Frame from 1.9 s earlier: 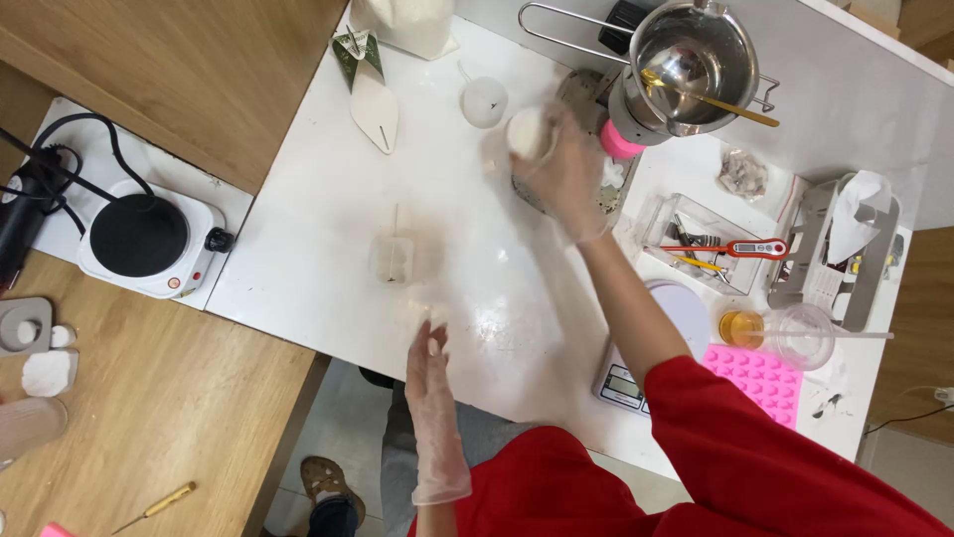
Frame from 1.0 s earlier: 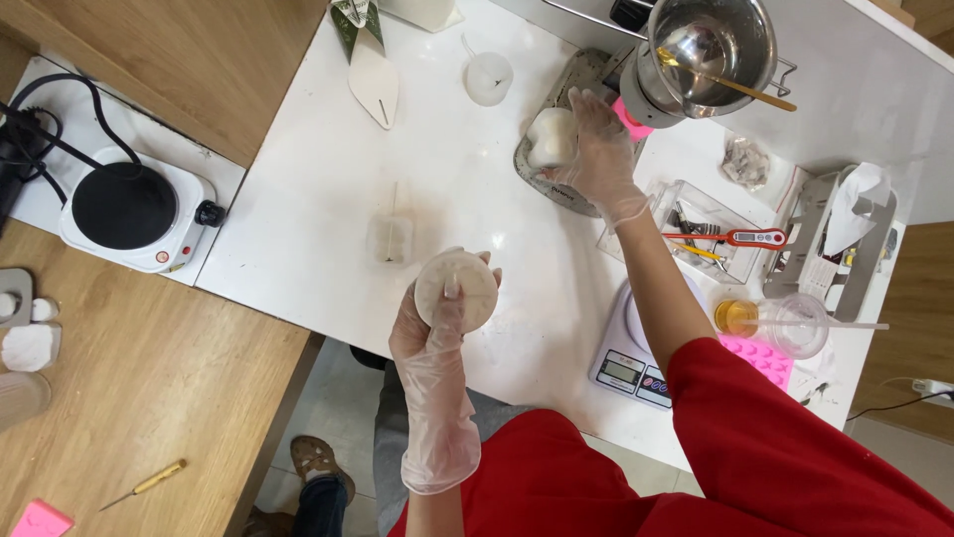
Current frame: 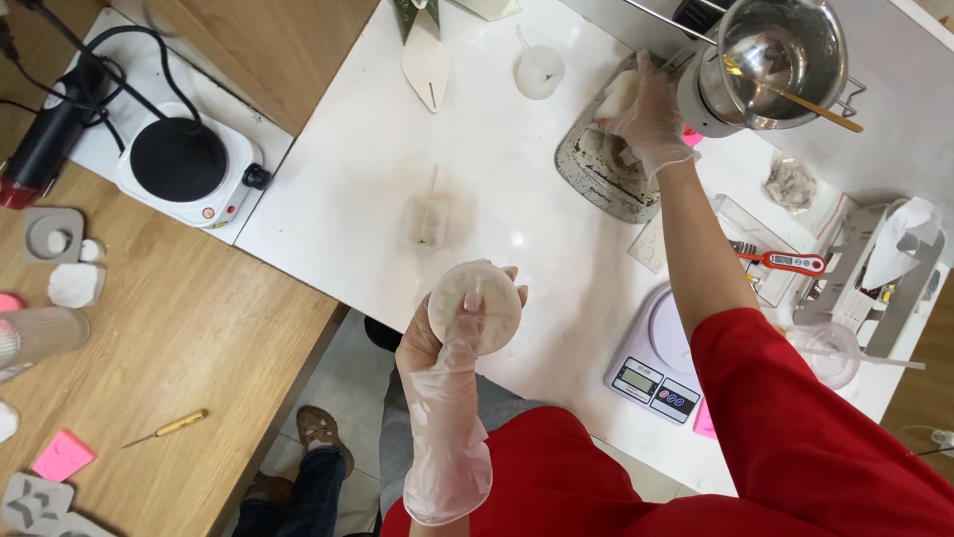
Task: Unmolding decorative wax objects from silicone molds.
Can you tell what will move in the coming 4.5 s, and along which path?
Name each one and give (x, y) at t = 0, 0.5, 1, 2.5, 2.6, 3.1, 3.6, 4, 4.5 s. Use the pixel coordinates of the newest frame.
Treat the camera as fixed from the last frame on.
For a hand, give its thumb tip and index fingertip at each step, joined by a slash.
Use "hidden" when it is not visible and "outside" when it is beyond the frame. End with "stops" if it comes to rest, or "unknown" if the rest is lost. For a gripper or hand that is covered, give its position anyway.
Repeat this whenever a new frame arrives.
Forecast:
round translucent silicone mold with white wax: (474, 307) (442, 326) (399, 423) outside outside outside outside outside (471, 504)
lobed white silicone mold: (619, 98) (632, 118) (659, 160) stops
left hand: (486, 312)/(476, 288) (384, 349)/(411, 305) (327, 466)/(366, 406) outside outside outside outside outside outside
right hand: (597, 125)/(645, 49) (599, 107)/(637, 49) (445, 380)/(430, 391) (502, 527)/(479, 525) (493, 534)/(475, 527) outside outside (480, 494)/(469, 512) (554, 417)/(514, 403)

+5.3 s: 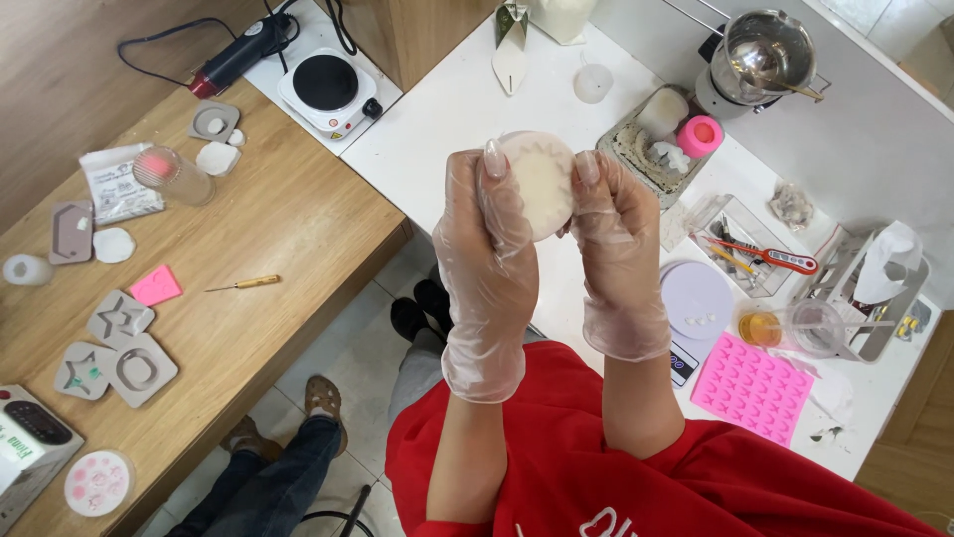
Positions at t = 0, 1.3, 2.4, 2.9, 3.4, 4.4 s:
round translucent silicone mold with white wax: (528, 185) (507, 192) (515, 213) (510, 195) (503, 183) (503, 209)
left hand: (494, 159)/(520, 176) (480, 165)/(498, 167) (500, 175)/(517, 193) (489, 179)/(503, 175) (483, 174)/(492, 166) (465, 179)/(493, 189)
right hand: (577, 165)/(569, 211) (597, 144)/(545, 190) (559, 174)/(561, 230) (560, 167)/(558, 222) (561, 159)/(538, 196) (547, 173)/(541, 224)

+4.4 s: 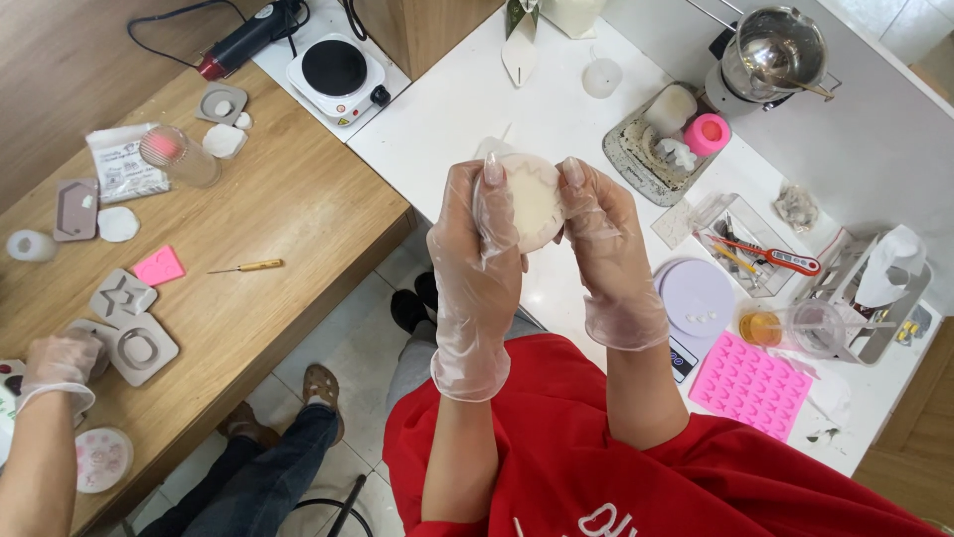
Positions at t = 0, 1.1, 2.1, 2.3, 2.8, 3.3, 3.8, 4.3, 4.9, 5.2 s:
round translucent silicone mold with white wax: (520, 203) (512, 209) (504, 215) (502, 214) (500, 212) (492, 192) (517, 214) (524, 222) (526, 222) (499, 197)
left hand: (484, 171)/(512, 182) (464, 175)/(498, 181) (499, 180)/(498, 190) (494, 176)/(499, 190) (495, 168)/(505, 189) (466, 173)/(485, 173) (500, 179)/(513, 179) (514, 182)/(527, 192) (517, 182)/(530, 193) (491, 175)/(497, 180)
right hand: (566, 168)/(557, 220) (531, 250)/(551, 221) (547, 180)/(550, 225) (544, 178)/(544, 226) (542, 175)/(543, 227) (538, 175)/(528, 217) (565, 171)/(533, 206) (572, 175)/(551, 211) (574, 179)/(555, 213) (548, 171)/(527, 219)

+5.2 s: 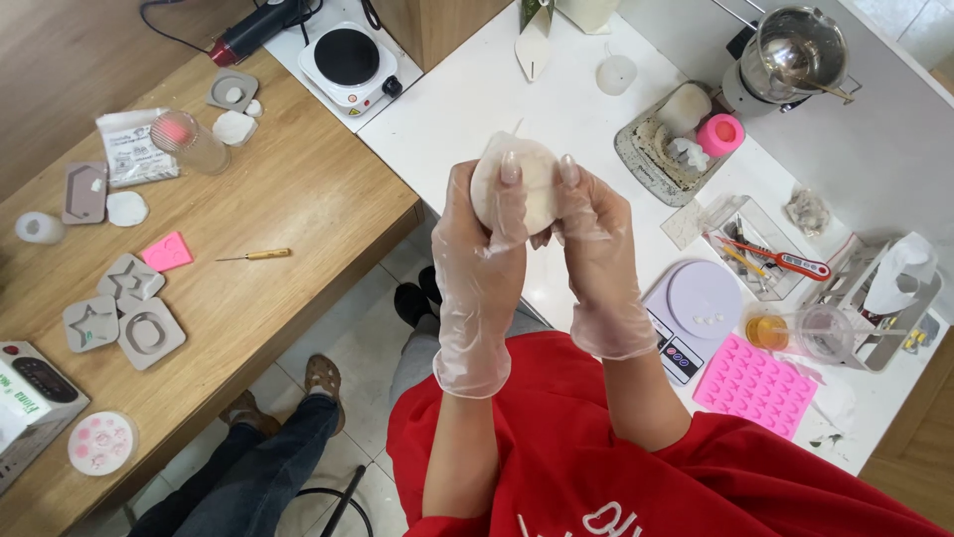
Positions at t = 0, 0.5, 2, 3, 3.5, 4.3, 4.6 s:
round translucent silicone mold with white wax: (516, 188) (541, 202) (537, 209) (535, 208) (527, 225) (528, 227) (537, 223)
left hand: (511, 165)/(515, 170) (533, 169)/(537, 195) (499, 173)/(525, 200) (498, 179)/(526, 204) (491, 183)/(515, 220) (492, 184)/(513, 183) (509, 178)/(525, 214)
right hand: (566, 163)/(542, 211) (588, 159)/(572, 198) (599, 155)/(566, 194) (573, 161)/(571, 218) (554, 192)/(555, 227) (588, 158)/(553, 211) (553, 173)/(549, 215)

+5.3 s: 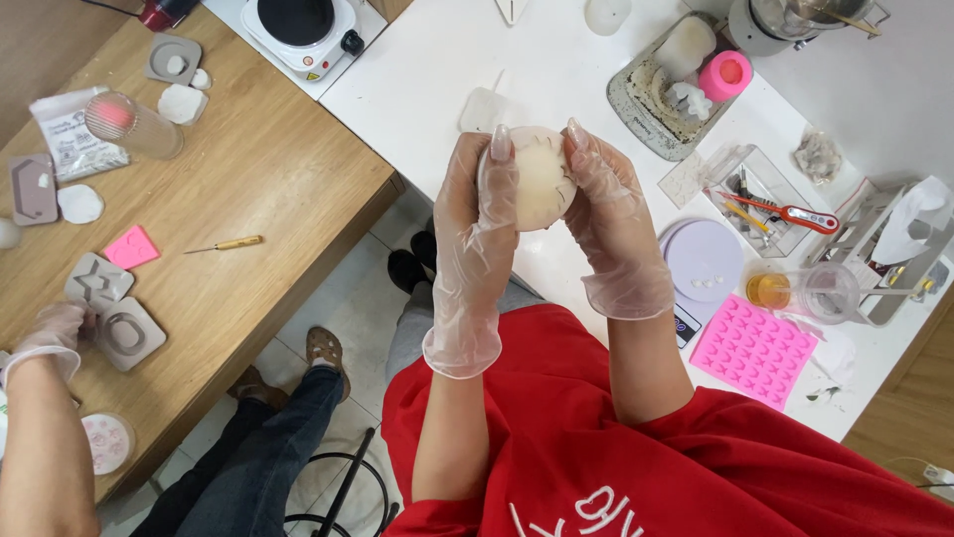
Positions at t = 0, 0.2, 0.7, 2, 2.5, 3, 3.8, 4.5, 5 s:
round translucent silicone mold with white wax: (529, 178) (528, 177) (525, 170) (505, 171) (494, 155) (481, 164) (479, 163) (463, 145) (445, 136)
left hand: (498, 141)/(522, 163) (497, 139)/(525, 157) (486, 137)/(519, 147) (421, 132)/(501, 139) (458, 135)/(485, 156) (453, 152)/(470, 155) (455, 151)/(466, 151) (409, 150)/(447, 154) (407, 138)/(450, 136)
right hand: (579, 135)/(563, 171) (578, 130)/(562, 170) (577, 132)/(558, 168) (540, 122)/(536, 173) (527, 118)/(511, 163) (515, 139)/(491, 162) (515, 139)/(489, 160) (503, 133)/(477, 141) (482, 146)/(470, 155)

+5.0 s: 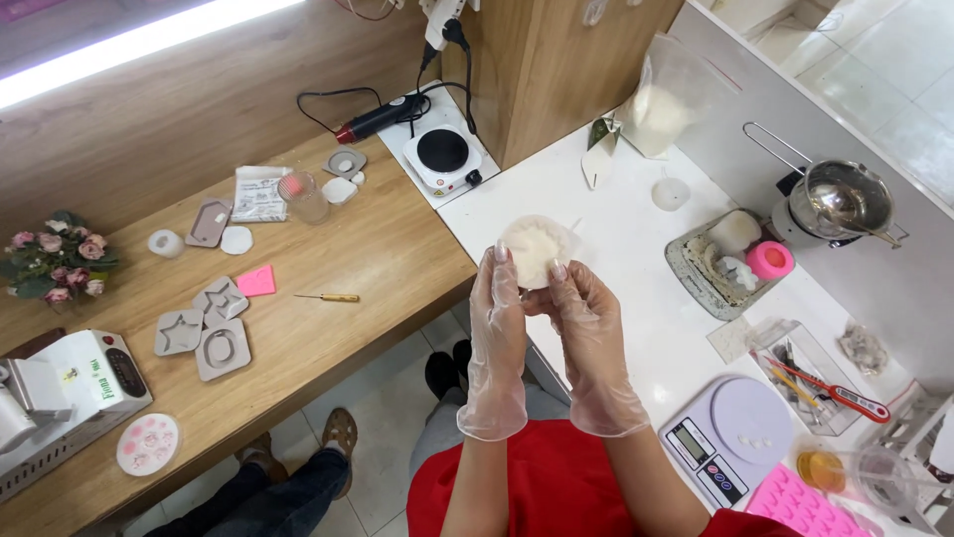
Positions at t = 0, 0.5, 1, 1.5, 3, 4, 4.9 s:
round translucent silicone mold with white wax: (531, 254) (532, 259) (530, 294) (489, 262) (364, 278) (447, 258) (559, 246)
left hand: (509, 247)/(535, 253) (505, 240)/(535, 259) (514, 260)/(527, 294) (454, 254)/(472, 253) (324, 283)/(350, 279) (429, 263)/(426, 254) (521, 253)/(524, 251)
right hand: (554, 267)/(542, 272) (543, 276)/(533, 298) (568, 263)/(547, 265) (509, 248)/(508, 267) (385, 260)/(391, 276) (464, 237)/(461, 257) (579, 241)/(574, 240)

